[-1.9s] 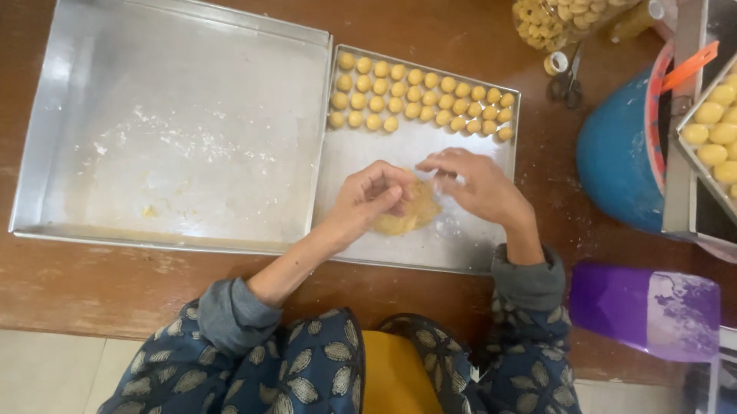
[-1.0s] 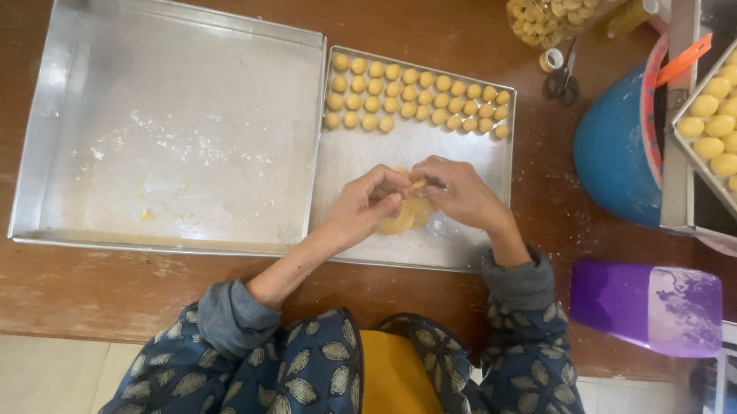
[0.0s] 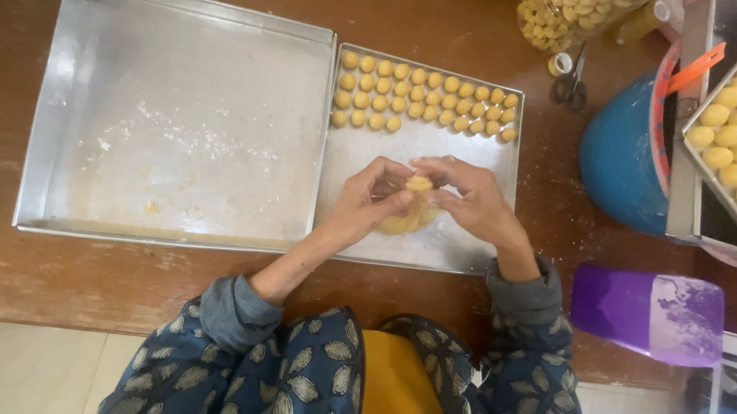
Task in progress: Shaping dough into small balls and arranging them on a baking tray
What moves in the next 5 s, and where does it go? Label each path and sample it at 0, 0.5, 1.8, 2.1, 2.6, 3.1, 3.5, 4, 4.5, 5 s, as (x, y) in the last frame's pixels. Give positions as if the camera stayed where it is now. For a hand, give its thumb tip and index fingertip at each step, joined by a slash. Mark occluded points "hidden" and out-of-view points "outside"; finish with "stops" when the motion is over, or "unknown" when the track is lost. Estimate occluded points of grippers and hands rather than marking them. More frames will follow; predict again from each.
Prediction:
small yellow dough ball: (419, 183) (408, 185) (408, 186) (411, 189) (406, 187) (404, 194) (394, 186) (382, 177) (368, 189) (351, 202)
left hand: (412, 197)/(411, 176) (408, 188)/(406, 172) (403, 181)/(421, 167) (400, 181)/(420, 175) (405, 188)/(418, 173) (411, 199)/(415, 197) (386, 168)/(409, 176) (380, 166)/(393, 145) (340, 151)/(402, 142) (306, 131)/(369, 115)
right hand: (421, 196)/(414, 166) (409, 198)/(413, 185) (407, 197)/(407, 176) (413, 197)/(414, 180) (407, 201)/(401, 172) (411, 200)/(408, 190) (437, 174)/(428, 168) (419, 181)/(417, 159) (358, 271)/(340, 204) (375, 269)/(350, 216)

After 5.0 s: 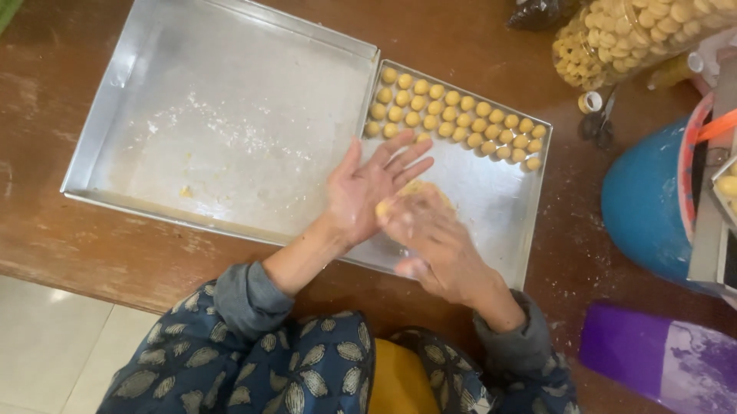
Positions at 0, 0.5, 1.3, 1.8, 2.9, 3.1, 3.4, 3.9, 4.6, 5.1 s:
small yellow dough ball: (383, 209) (384, 214) (385, 222) (429, 200) (439, 201) (457, 186) (459, 146) (442, 145) stops
left hand: (350, 137)/(410, 131) (369, 150)/(428, 149) (363, 145)/(415, 143) (425, 187)/(450, 182) (435, 191)/(447, 193) (425, 185)/(451, 195) (445, 213)/(464, 208) (446, 226)/(464, 216) (450, 224)/(437, 251) (447, 247)/(446, 246)
right hand: (400, 276)/(381, 223) (375, 259)/(375, 207) (410, 282)/(381, 235) (417, 212)/(430, 184) (423, 214)/(439, 185) (447, 196)/(459, 175) (455, 161)/(458, 134) (442, 154)/(439, 138) (465, 177)/(464, 182) (472, 187)/(462, 183)

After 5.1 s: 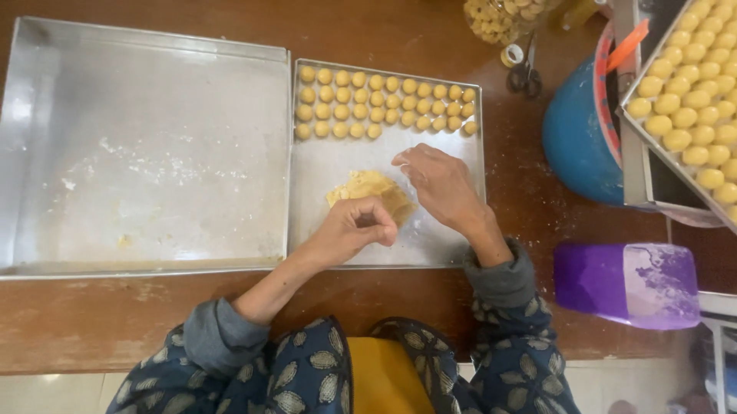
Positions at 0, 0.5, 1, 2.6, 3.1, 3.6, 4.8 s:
left hand: (395, 230)/(395, 229) (386, 204)/(382, 243) (389, 215)/(387, 240) (343, 167)/(366, 187) (354, 169)/(399, 158) (407, 225)/(408, 160) (415, 237)/(412, 218)
right hand: (406, 166)/(396, 164) (390, 180)/(407, 186) (397, 174)/(391, 166) (334, 192)/(344, 139) (424, 146)/(426, 112) (421, 139)/(415, 121) (354, 195)/(347, 159)

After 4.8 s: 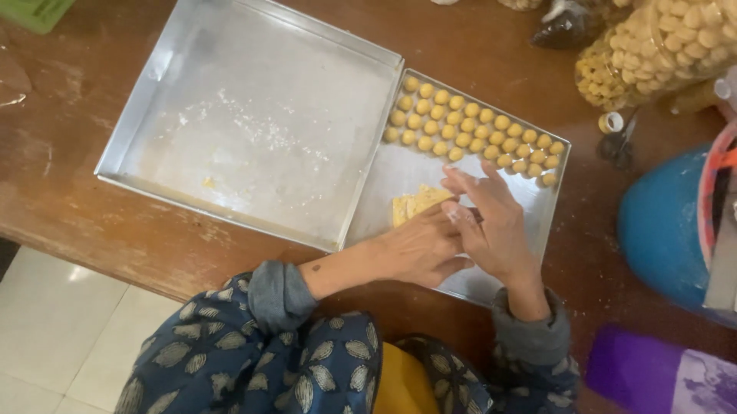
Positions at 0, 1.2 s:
left hand: (477, 266)/(477, 247) (448, 142)/(488, 79)
right hand: (441, 208)/(445, 172) (536, 186)/(541, 173)

